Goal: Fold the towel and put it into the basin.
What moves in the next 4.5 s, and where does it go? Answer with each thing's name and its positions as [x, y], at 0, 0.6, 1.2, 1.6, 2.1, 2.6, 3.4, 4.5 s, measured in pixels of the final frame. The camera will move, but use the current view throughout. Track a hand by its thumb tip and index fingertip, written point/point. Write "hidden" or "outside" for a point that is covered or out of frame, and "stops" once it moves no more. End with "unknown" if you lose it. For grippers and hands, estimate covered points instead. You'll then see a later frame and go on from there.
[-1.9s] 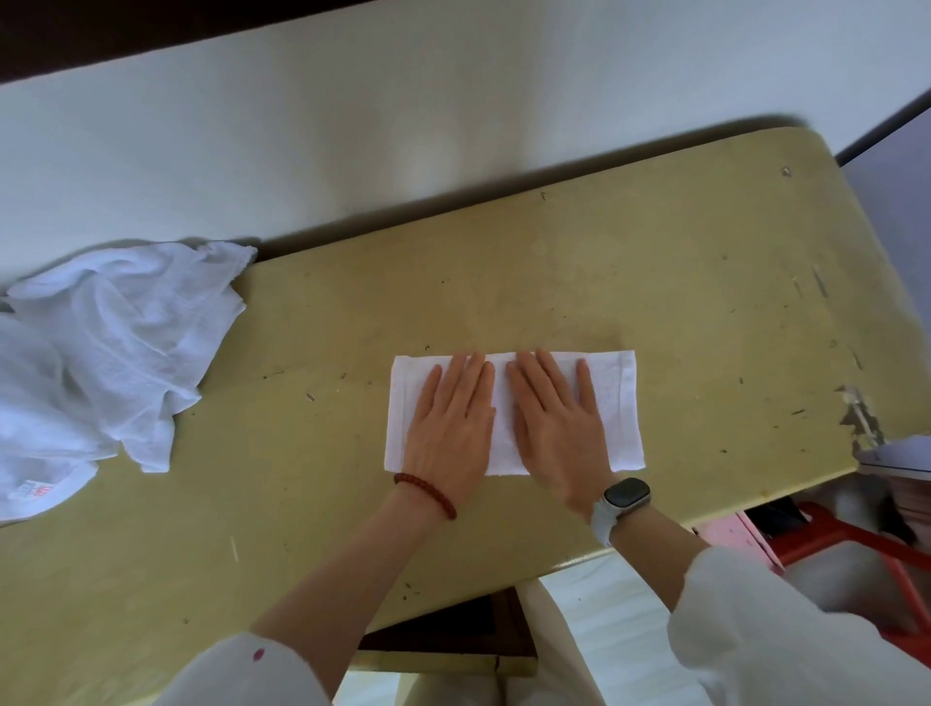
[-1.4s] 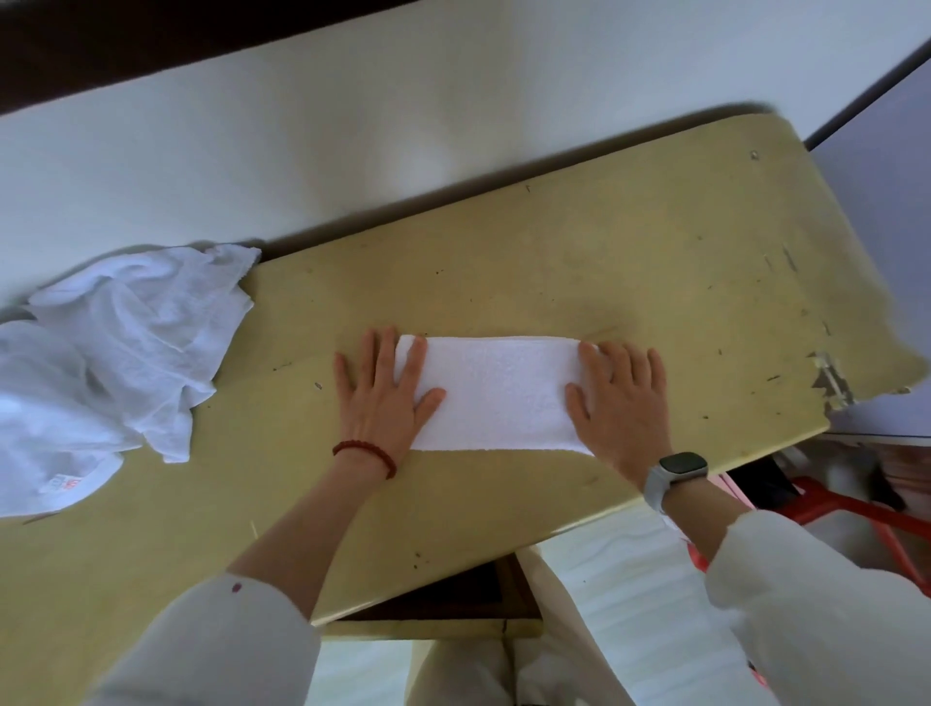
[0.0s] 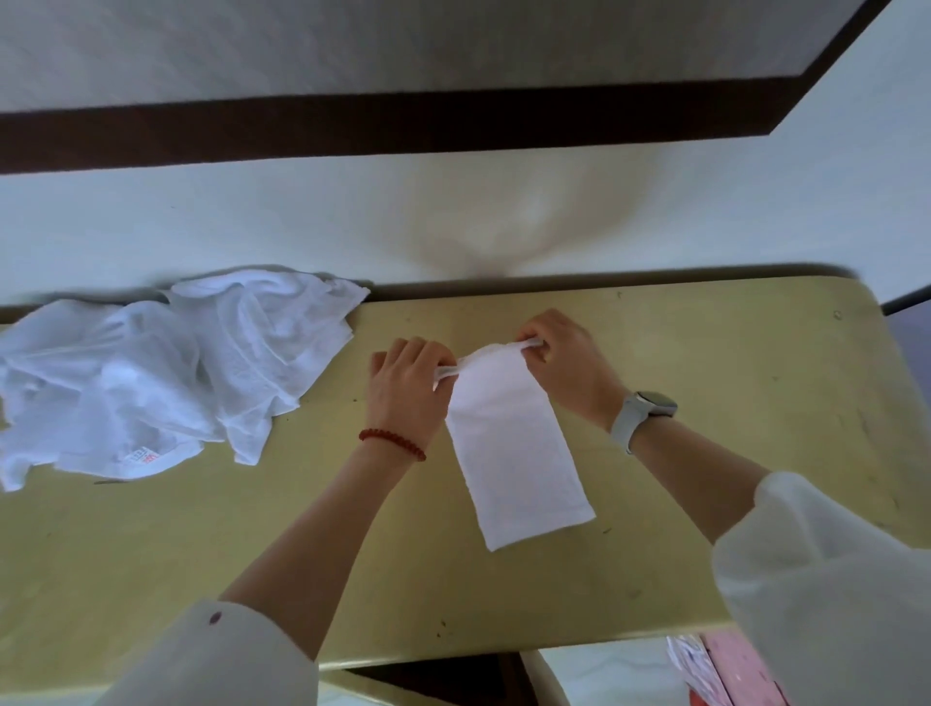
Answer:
small white towel: [512, 437] [526, 473] [529, 480] [530, 484] stops
left hand: [443, 370]/[444, 372] [488, 523]/[500, 512] [502, 531]/[504, 524] [496, 538]/[499, 542] [488, 534]/[490, 540] [485, 547]/[491, 547] [475, 470]/[475, 464] [487, 516]/[465, 490]
right hand: [530, 344]/[518, 341] [583, 486]/[570, 480] [583, 512]/[571, 506] [582, 512]/[587, 519] [586, 521]/[572, 516] [589, 534]/[569, 519] [568, 453]/[590, 472] [584, 499]/[587, 478]

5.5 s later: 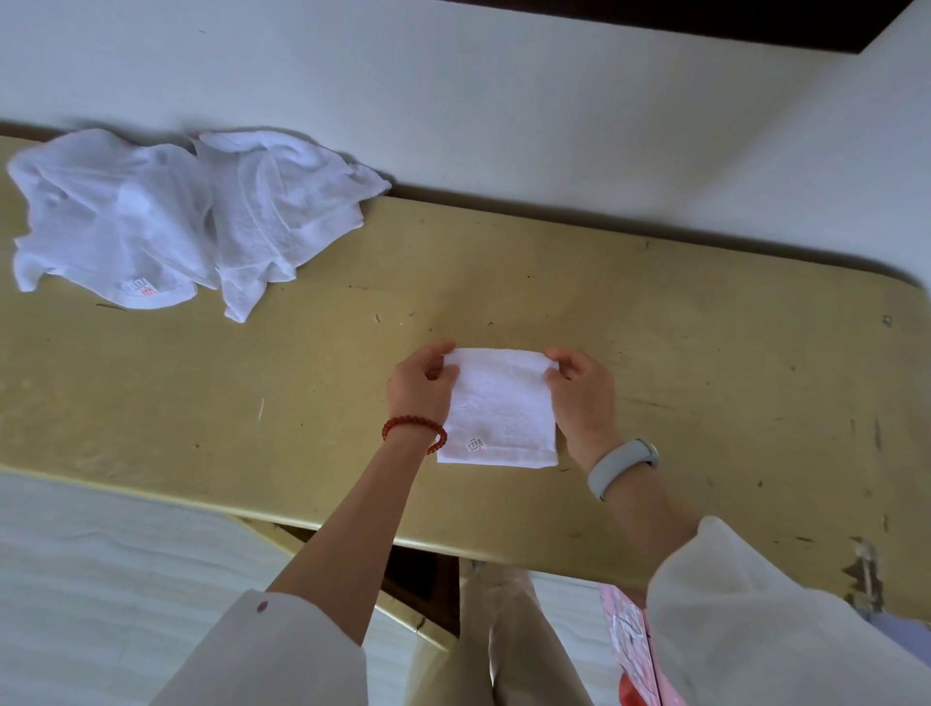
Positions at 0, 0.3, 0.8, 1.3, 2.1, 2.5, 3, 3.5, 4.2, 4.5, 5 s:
left hand: [449, 366]/[451, 339] [452, 364]/[445, 333] [477, 415]/[455, 366] [465, 415]/[422, 358] outside unknown
right hand: [558, 368]/[546, 349] [559, 369]/[548, 349] [512, 408]/[519, 366] [540, 379]/[544, 379] outside unknown

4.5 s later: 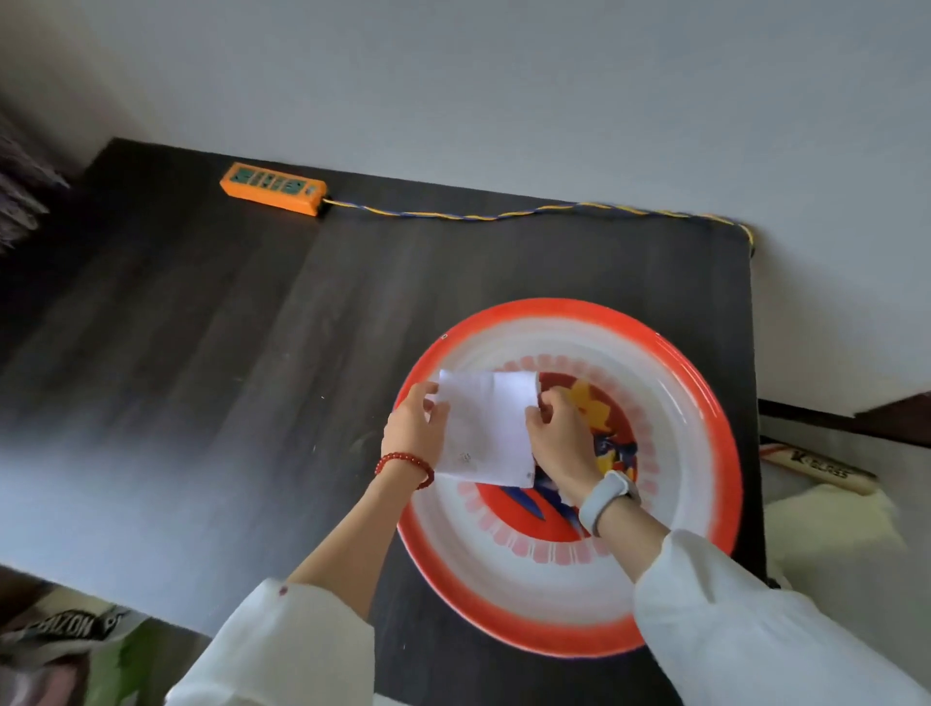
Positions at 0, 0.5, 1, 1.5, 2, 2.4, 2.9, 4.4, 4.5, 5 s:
small white towel: [486, 426] [471, 417] [469, 417] [515, 473] hidden hidden hidden hidden hidden hidden
left hand: [440, 402]/[435, 387] [433, 397]/[436, 373] [473, 431]/[472, 390] outside unknown
right hand: [532, 403]/[536, 406] [528, 407]/[544, 392] [494, 452]/[503, 420] outside unknown

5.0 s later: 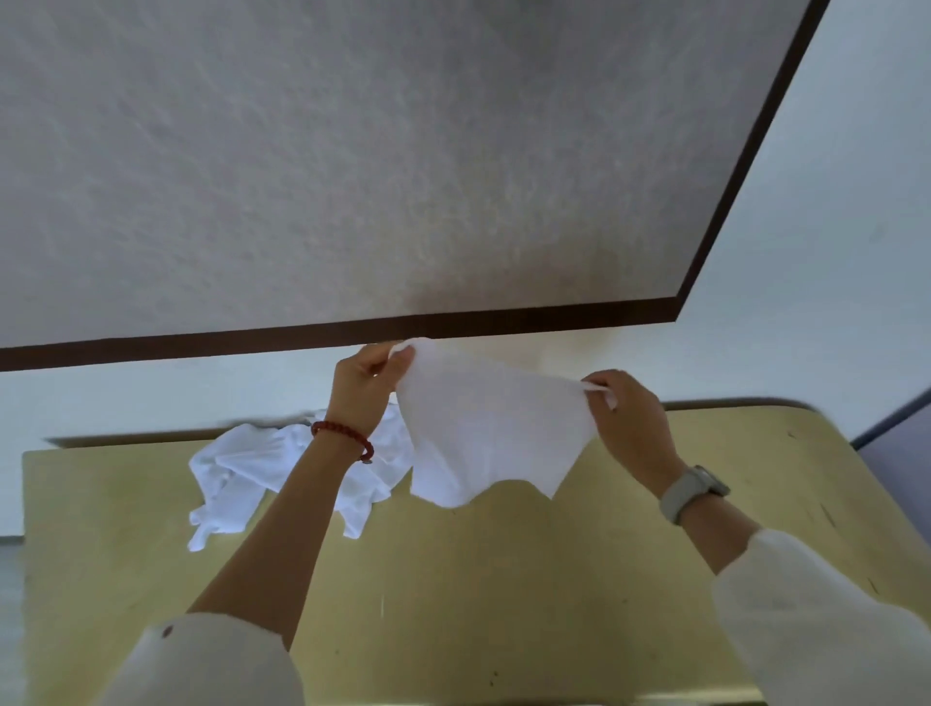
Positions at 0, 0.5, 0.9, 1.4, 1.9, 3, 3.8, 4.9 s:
small white towel: [492, 425] [536, 524] [547, 569] [546, 561] [541, 562] [550, 562] [546, 564] [526, 593]
left hand: [407, 348]/[415, 339] [448, 570]/[452, 565] [467, 539]/[470, 553] [476, 511]/[478, 509] [466, 511]/[472, 514] [465, 574]/[460, 570] [482, 561]/[475, 546] [443, 529]/[446, 515]
right hand: [594, 387]/[584, 383] [623, 573]/[617, 571] [627, 545]/[625, 561] [614, 505]/[613, 506] [619, 508]/[614, 509] [533, 555]/[525, 522] [593, 540]/[590, 522] [480, 496]/[481, 492]

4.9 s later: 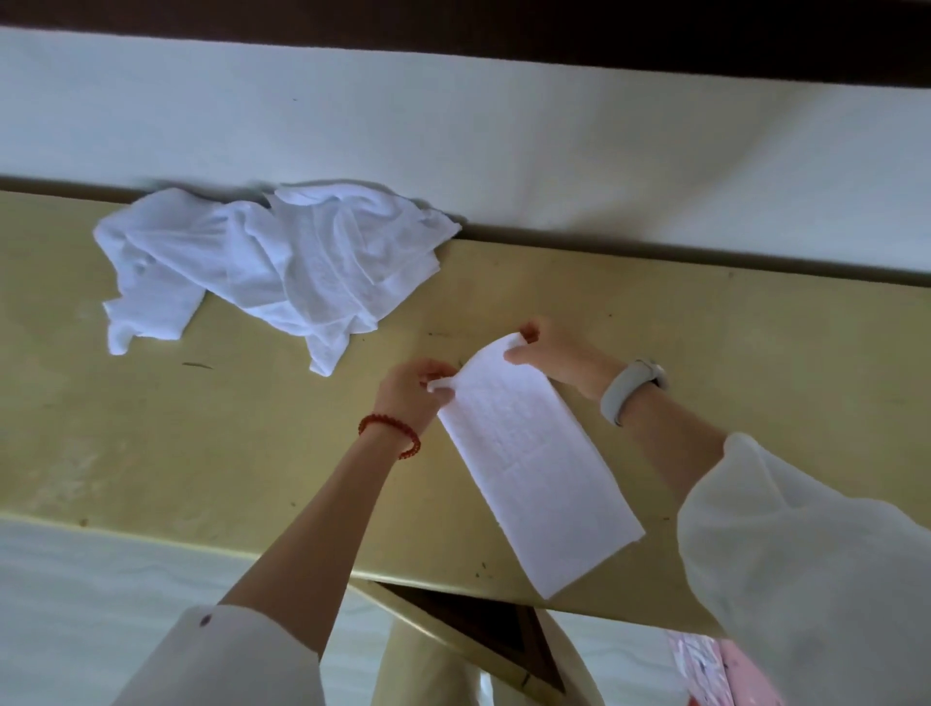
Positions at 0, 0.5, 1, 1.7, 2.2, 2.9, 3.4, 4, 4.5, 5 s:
small white towel: [534, 463] [524, 400] [521, 424] [521, 423] [521, 424] [530, 431] [518, 427] [531, 433] [480, 382] outside
left hand: [444, 388]/[451, 368] [457, 337]/[464, 340] [486, 481]/[487, 469] [492, 491]/[487, 482] [489, 494]/[486, 484] [494, 420]/[506, 412] [505, 428]/[475, 383] [501, 434]/[490, 355] [454, 406]/[430, 409] outside
right hand: [503, 353]/[505, 348] [568, 326]/[560, 319] [575, 462]/[568, 457] [585, 465]/[571, 451] [588, 466]/[582, 462] [588, 415]/[564, 399] [537, 424]/[538, 381] [560, 382]/[555, 364] [525, 364]/[519, 348] outside

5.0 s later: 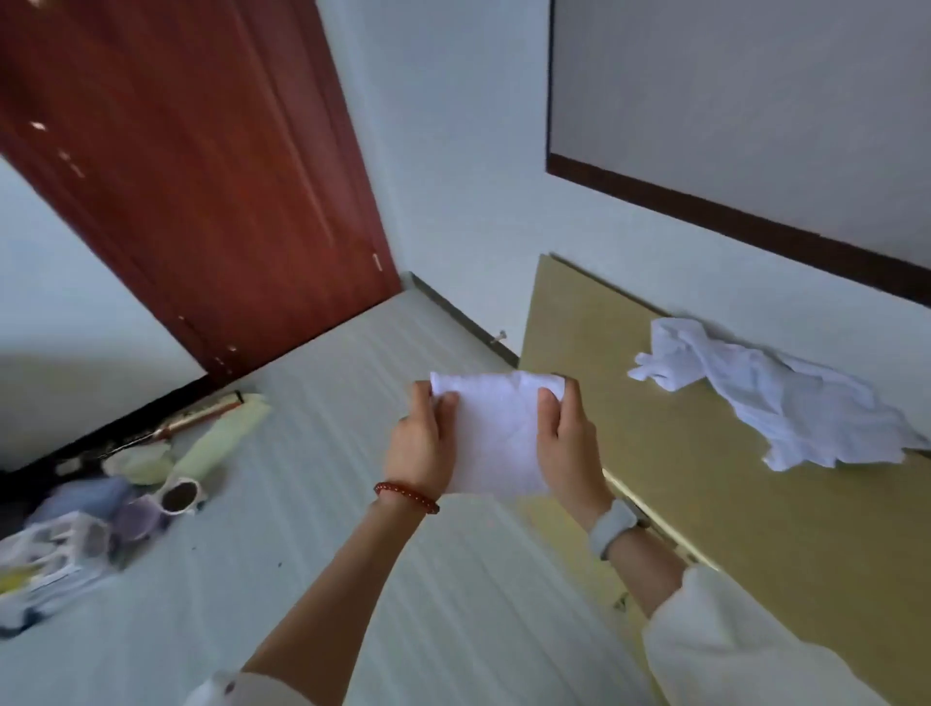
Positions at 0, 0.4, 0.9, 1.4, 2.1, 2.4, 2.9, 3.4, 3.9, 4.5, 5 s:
small white towel: [496, 432] outside outside outside outside outside outside outside outside outside hidden
left hand: [446, 391]/[435, 403] outside outside outside outside outside outside outside outside outside outside
right hand: [544, 388]/[542, 387] outside outside outside outside outside outside outside outside outside outside

